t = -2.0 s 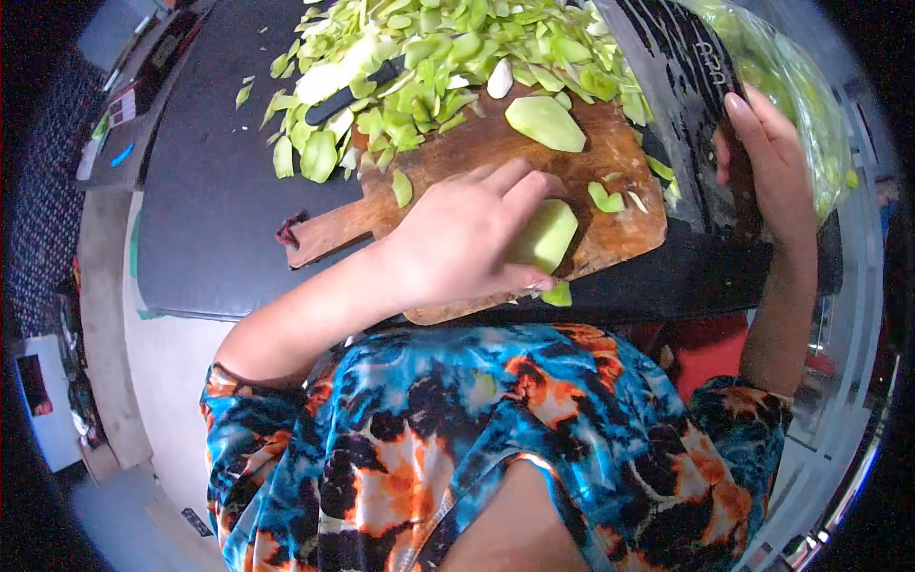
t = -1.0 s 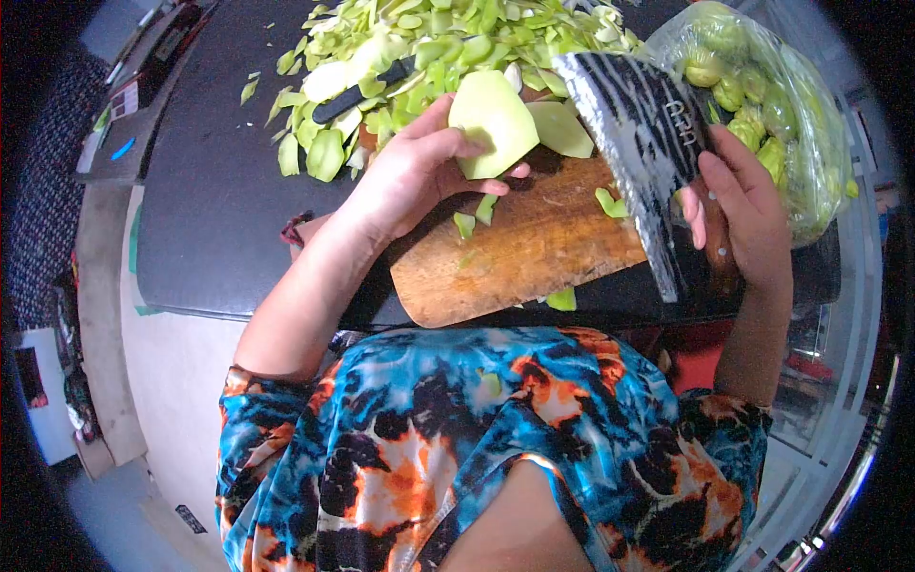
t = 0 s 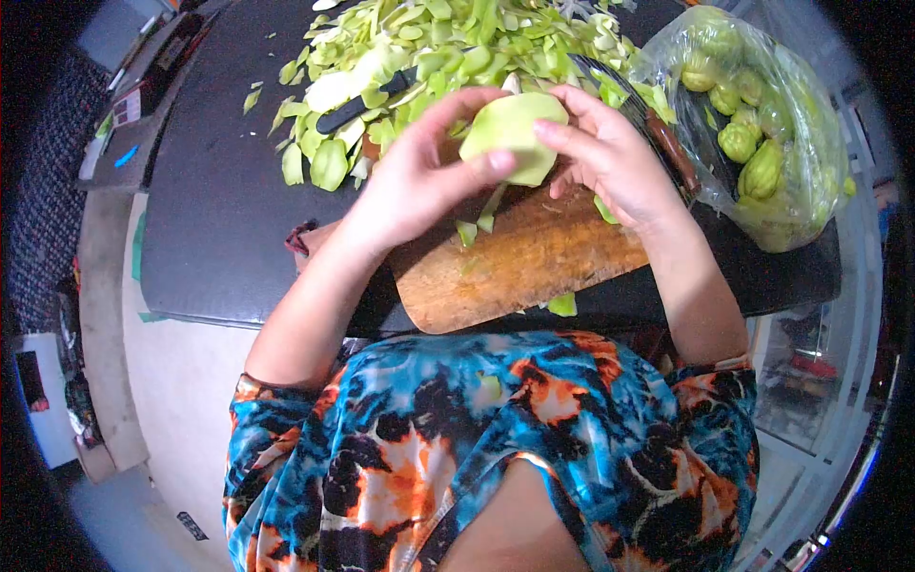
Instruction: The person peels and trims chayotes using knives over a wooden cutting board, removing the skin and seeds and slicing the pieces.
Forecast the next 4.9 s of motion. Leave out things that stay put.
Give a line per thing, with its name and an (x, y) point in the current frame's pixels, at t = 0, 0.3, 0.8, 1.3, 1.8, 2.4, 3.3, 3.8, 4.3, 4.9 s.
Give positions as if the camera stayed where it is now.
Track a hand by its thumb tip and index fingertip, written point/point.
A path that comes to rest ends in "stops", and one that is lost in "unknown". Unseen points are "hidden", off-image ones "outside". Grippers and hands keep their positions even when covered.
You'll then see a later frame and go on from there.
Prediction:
small black-handled knife: (380, 93) (396, 86) (493, 70) (532, 105) (531, 111) (481, 77) (548, 154) (566, 177) (546, 132) (556, 159)
pale green chayote half: (515, 136) (565, 124) (629, 92) (639, 106) (605, 130) (596, 144) (587, 161) (575, 159) (596, 134) (587, 153)
left hand: (509, 153)/(495, 95) (382, 101)/(377, 62) (458, 87)/(462, 85) (497, 129)/(497, 101) (484, 112)/(483, 133) (461, 97)/(448, 79) (525, 168)/(504, 172) (539, 190)/(516, 193) (509, 154)/(488, 150) (521, 171)/(500, 194)
right hand: (541, 118)/(523, 107) (601, 93)/(573, 90) (672, 72)/(630, 57) (679, 76)/(636, 69) (647, 79)/(596, 82) (618, 87)/(577, 94) (596, 97)/(563, 105) (591, 88)/(554, 110) (625, 79)/(585, 83) (605, 90)/(572, 97)

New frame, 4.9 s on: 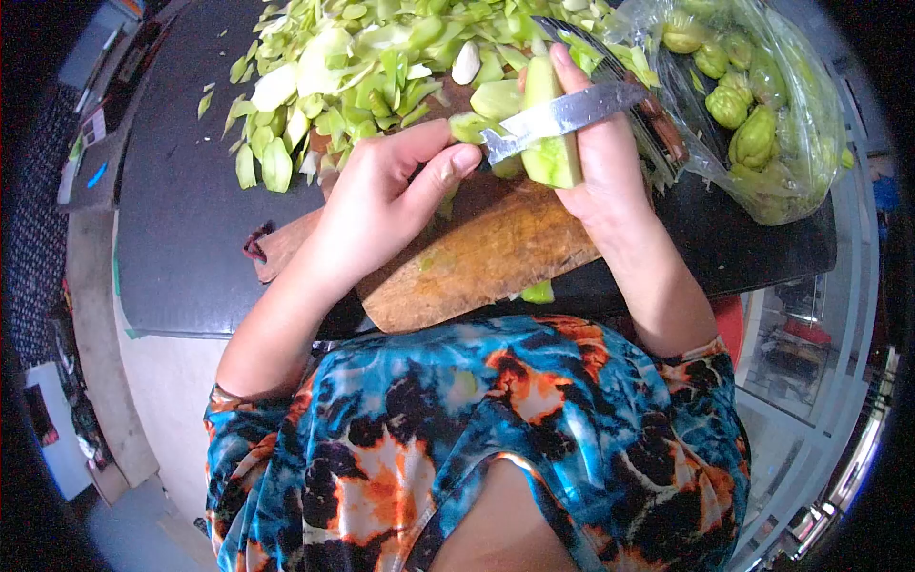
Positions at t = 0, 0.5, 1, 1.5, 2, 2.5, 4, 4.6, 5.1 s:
striped cleaver with wooden handle: (623, 89) (623, 89) (623, 89) (623, 89) (623, 89) hidden (594, 58) (619, 89) (563, 12)
small black-handled knife: (512, 136) (524, 162) (494, 120) (513, 142) (526, 159) (488, 103) (328, 77) stops
pale green chayote half: (549, 126) (532, 129) (564, 96) (548, 113) (543, 121) (574, 104) (360, 80) (358, 82) (383, 104)
left hand: (469, 154)/(450, 181) (486, 183)/(456, 189) (452, 149)/(437, 140) (480, 164)/(455, 169) (492, 183)/(461, 184) (447, 137)/(455, 133) (332, 66)/(357, 55) (336, 69)/(363, 59) (339, 89)/(387, 94)
right hand: (566, 50)/(528, 62) (551, 53)/(511, 71) (602, 36)/(555, 45) (570, 54)/(528, 52) (556, 61)/(526, 63) (613, 41)/(562, 39) (605, 98)/(626, 79) (662, 104)/(664, 78) (632, 73)/(634, 59)

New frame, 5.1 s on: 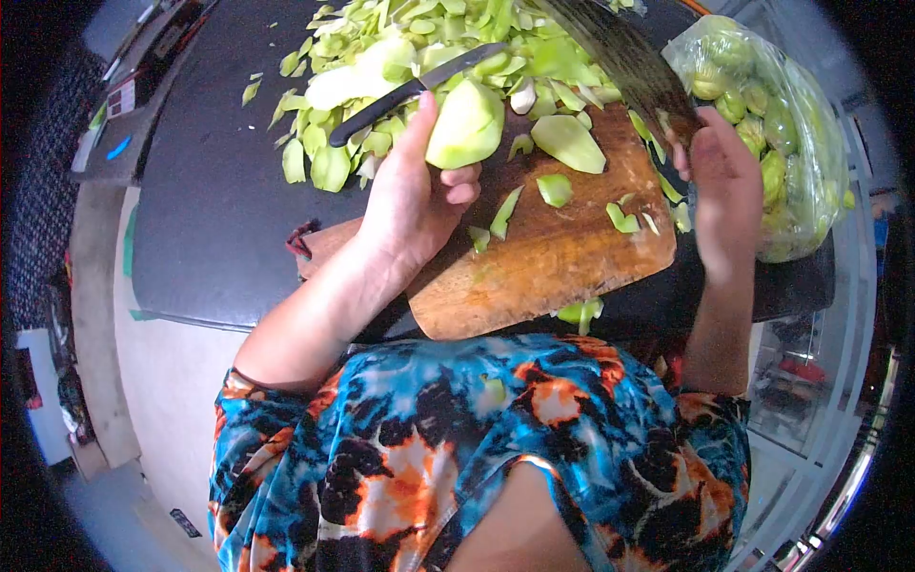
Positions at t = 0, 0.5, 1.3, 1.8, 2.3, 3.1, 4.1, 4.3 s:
striped cleaver with wooden handle: (636, 71) (501, 237) (615, 121) (613, 120) (595, 203) (499, 256) (528, 203) (611, 104)
pale green chayote half: (465, 123) (495, 110) (497, 122) (506, 140) (493, 136) (490, 133) (488, 128) (476, 143)
left hand: (426, 101)/(468, 114) (480, 118)/(526, 125) (492, 140)/(503, 126) (504, 152)/(519, 136) (500, 155)/(506, 109) (448, 102)/(513, 109) (430, 106)/(505, 116) (415, 97)/(502, 127)
right hand: (682, 130)/(681, 115) (551, 313)/(595, 234) (648, 199)/(672, 186) (632, 185)/(665, 173) (644, 290)/(666, 209) (556, 328)/(599, 240) (570, 294)/(612, 225) (635, 185)/(646, 181)

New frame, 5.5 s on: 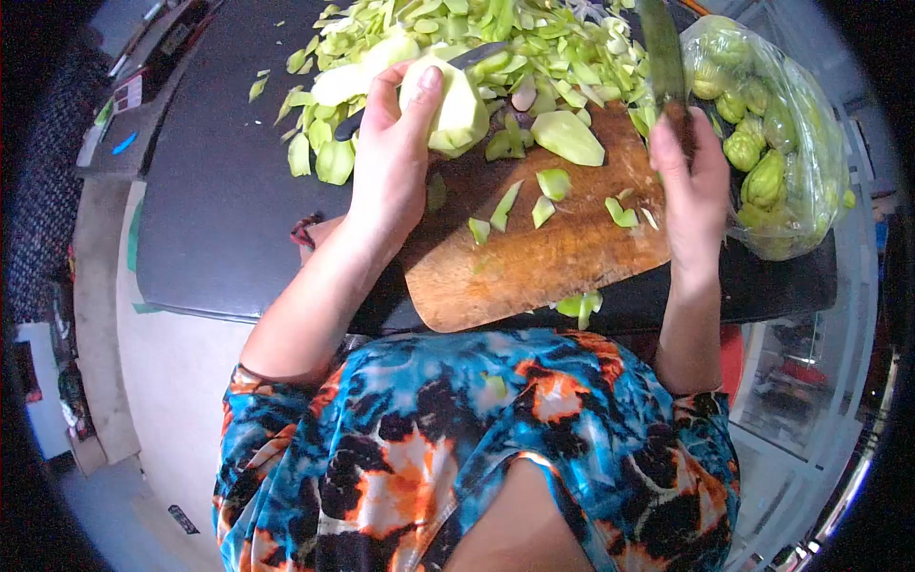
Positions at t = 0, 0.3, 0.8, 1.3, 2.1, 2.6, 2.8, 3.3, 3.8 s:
striped cleaver with wooden handle: (663, 57) (567, 42) (565, 57) (620, 139) (642, 177) (574, 159) (574, 166) (570, 202) (651, 146)
pale green chayote half: (448, 106) (467, 104) (461, 91) (442, 69) (484, 103) (431, 81) (426, 69) (413, 72) (428, 82)
left hand: (429, 74)/(430, 64) (506, 127)/(433, 60) (492, 125)/(458, 71) (462, 110)/(451, 68) (511, 148)/(494, 81) (468, 106)/(445, 69) (443, 101)/(429, 58) (443, 93)/(411, 46) (413, 68)/(448, 71)
right hand: (649, 126)/(659, 120) (524, 139)/(569, 101) (569, 116)/(591, 82) (703, 194)/(688, 130) (714, 192)/(698, 122) (654, 180)/(636, 120) (643, 171)/(617, 123) (620, 188)/(575, 165) (696, 142)/(688, 109)

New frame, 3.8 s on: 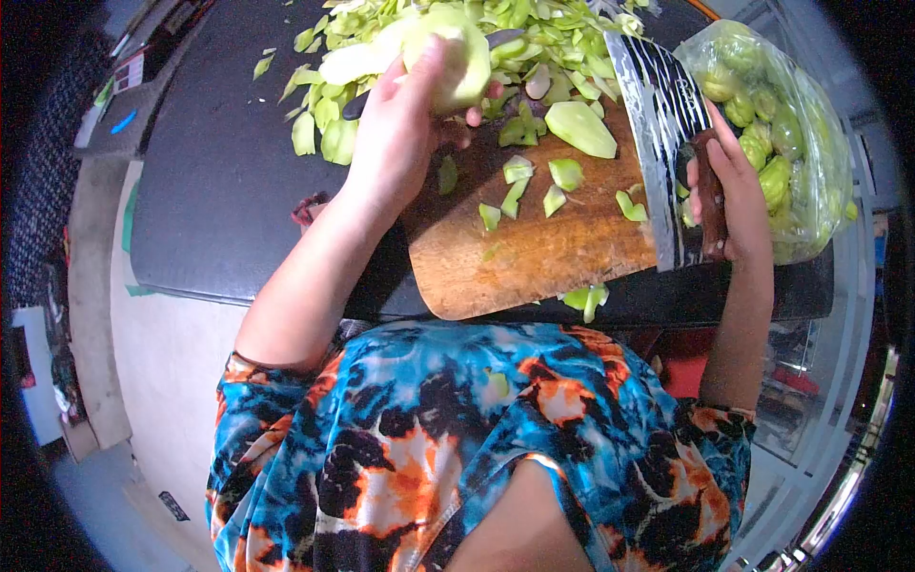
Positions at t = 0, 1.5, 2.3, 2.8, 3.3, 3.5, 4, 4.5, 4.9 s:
striped cleaver with wooden handle: (665, 143) (652, 148) (623, 152) (617, 168) (606, 187) (603, 183) (663, 155) (651, 146) (644, 117)
pale green chayote half: (449, 60) (571, 186) stops
pale green chayote half: (580, 129) (494, 79) (492, 68) (488, 67) (486, 60) (487, 51) (489, 78) (501, 89) (504, 104)
left hand: (435, 44)/(469, 52) (525, 131)/(503, 65) (525, 123)/(488, 47) (513, 122)/(467, 52) (481, 113)/(437, 33) (479, 89)/(472, 45) (513, 103)/(500, 86) (508, 104)/(506, 87) (493, 110)/(506, 79)
right hand: (711, 142)/(703, 109) (724, 175)/(695, 100) (698, 178)/(680, 117) (685, 177)/(664, 121) (664, 182)/(621, 151) (678, 183)/(641, 146) (721, 170)/(714, 119) (734, 181)/(723, 105) (740, 159)/(716, 81)

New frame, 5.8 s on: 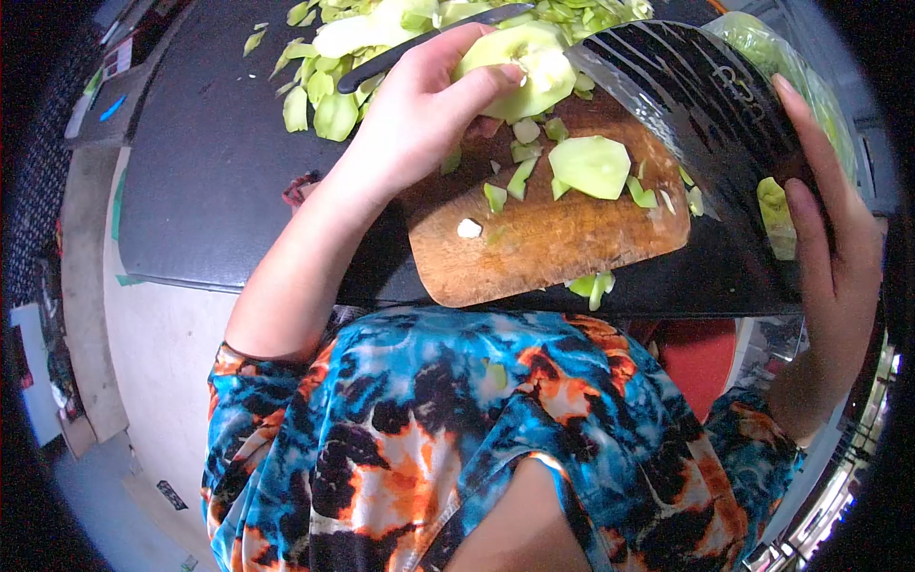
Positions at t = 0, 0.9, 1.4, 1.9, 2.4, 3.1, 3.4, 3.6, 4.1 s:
striped cleaver with wooden handle: (701, 136) (595, 169) (684, 126) (691, 147) (652, 161) (647, 155) (654, 158) (664, 174) (677, 197)
pale green chayote half: (518, 71) (525, 70) (506, 77) (523, 73) (514, 54) (513, 52) (520, 59) (526, 77) (535, 102)
left hand: (518, 72)/(520, 66) (466, 8)/(558, 36) (458, 11)/(542, 52) (533, 126)/(540, 58) (525, 108)/(527, 33) (525, 98)/(501, 19) (467, 32)/(539, 48) (479, 23)/(546, 85) (504, 41)/(559, 105)
right hand: (805, 178)/(785, 94) (644, 247)/(690, 183) (773, 174)/(739, 175) (787, 221)/(770, 155) (712, 266)/(714, 180) (706, 255)/(703, 178) (707, 261)/(700, 176) (695, 277)/(688, 189) (706, 296)/(705, 215)

